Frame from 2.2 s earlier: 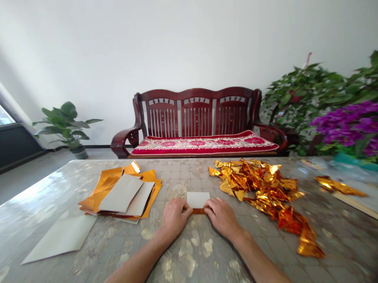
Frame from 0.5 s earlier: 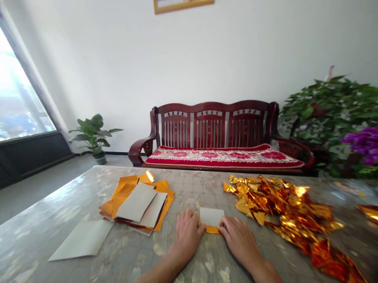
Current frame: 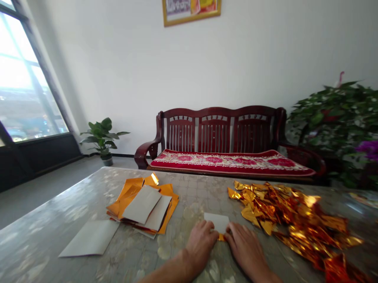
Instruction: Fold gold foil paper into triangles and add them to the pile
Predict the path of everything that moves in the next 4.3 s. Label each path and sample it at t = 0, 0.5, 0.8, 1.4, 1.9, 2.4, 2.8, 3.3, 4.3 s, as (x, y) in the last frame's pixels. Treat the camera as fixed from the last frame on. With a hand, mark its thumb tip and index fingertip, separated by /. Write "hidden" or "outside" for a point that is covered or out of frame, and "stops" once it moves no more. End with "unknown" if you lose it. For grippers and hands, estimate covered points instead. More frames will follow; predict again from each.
gold foil paper sheet with white backing: (217, 225) (216, 224) (217, 225) (216, 227) (220, 226) (218, 228) (218, 228) (222, 226) (218, 237)
left hand: (216, 239)/(216, 237) (215, 248)/(218, 242) (213, 250)/(216, 244) (204, 247)/(210, 240) (200, 231)/(207, 219) (204, 233)/(213, 223) (216, 246)/(216, 248) (220, 252)/(218, 245) (209, 237)/(212, 236)
right hand: (228, 232)/(228, 234) (225, 231)/(227, 229) (225, 232)/(227, 226) (232, 232)/(230, 227) (232, 237)/(227, 240) (231, 238)/(223, 241) (232, 237)/(226, 238) (228, 242)/(223, 246) (228, 240)/(225, 240)

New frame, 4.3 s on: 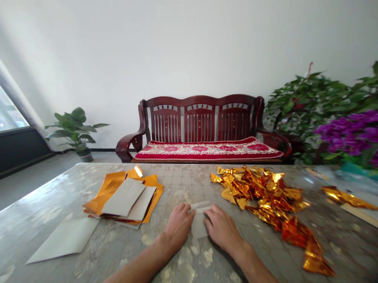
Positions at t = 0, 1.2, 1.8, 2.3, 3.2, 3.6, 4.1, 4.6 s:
left hand: (191, 218)/(195, 217) (192, 221)/(195, 221) (193, 215)/(194, 219) (191, 212)/(190, 216) (190, 213)/(188, 213) (189, 211)/(188, 213) (188, 211)/(189, 208) (195, 219)/(198, 220)
right hand: (208, 219)/(206, 219) (214, 229)/(202, 215) (208, 208)/(206, 211) (210, 209)/(209, 212) (210, 209)/(209, 212) (211, 209)/(209, 212) (211, 210)/(209, 206) (211, 209)/(210, 210)

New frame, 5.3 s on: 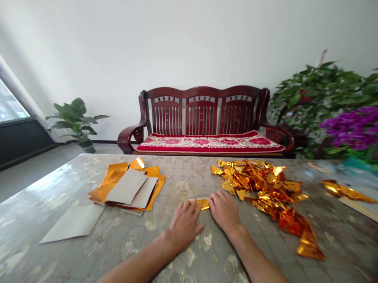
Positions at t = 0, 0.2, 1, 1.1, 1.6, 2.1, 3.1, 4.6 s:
left hand: (204, 224)/(203, 205) (205, 225)/(203, 206) (198, 231)/(198, 207) (196, 229)/(198, 206) (196, 216)/(199, 210) (197, 209)/(199, 208) (202, 214)/(201, 208) (195, 207)/(194, 207)
right hand: (209, 198)/(211, 200) (204, 199)/(211, 198) (217, 196)/(216, 194) (220, 195)/(216, 192) (209, 204)/(208, 206) (204, 204)/(207, 208) (211, 205)/(204, 205) (201, 203)/(203, 208)

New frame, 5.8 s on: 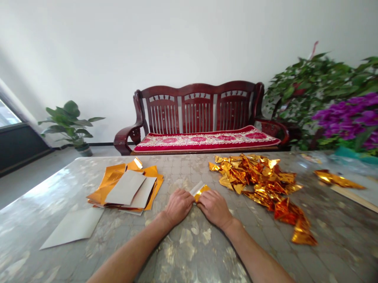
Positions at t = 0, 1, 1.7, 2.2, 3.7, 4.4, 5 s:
left hand: (193, 201)/(193, 203) (194, 201)/(194, 204) (185, 205)/(193, 203) (188, 202)/(190, 204) (189, 199)/(188, 201) stops
right hand: (198, 202)/(201, 203) (199, 200)/(201, 204) (198, 198)/(199, 201) (199, 197)/(199, 200) stops

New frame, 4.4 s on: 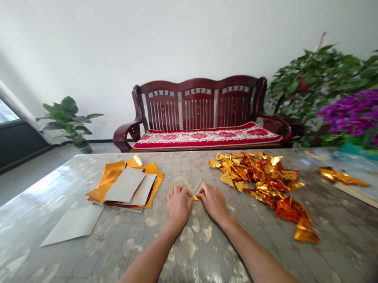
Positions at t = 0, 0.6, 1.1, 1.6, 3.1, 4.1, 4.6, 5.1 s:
left hand: (190, 198)/(190, 195) (191, 197)/(192, 195) (188, 199)/(190, 199) (185, 199)/(189, 198) (186, 195)/(185, 198) (191, 204)/(195, 203) (198, 202)/(198, 206) (203, 207)/(206, 203)

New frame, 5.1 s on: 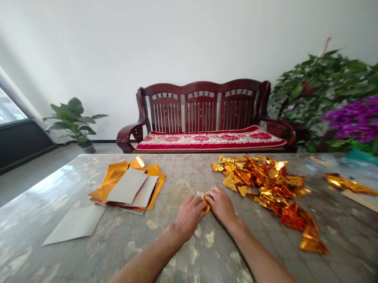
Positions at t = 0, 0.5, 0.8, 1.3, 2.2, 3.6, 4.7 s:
gold foil paper sheet with white backing: (204, 200) (206, 201) (206, 201) (207, 203) (207, 208) stops
left hand: (206, 211)/(208, 207) (207, 214)/(211, 204) (208, 215)/(211, 205) (209, 216)/(212, 206) stops
right hand: (208, 195)/(205, 199) (210, 194)/(211, 195) (211, 194)/(211, 195) (210, 195)/(211, 192) (209, 197)/(207, 200) (207, 201)/(206, 205) (211, 202)/(204, 207)

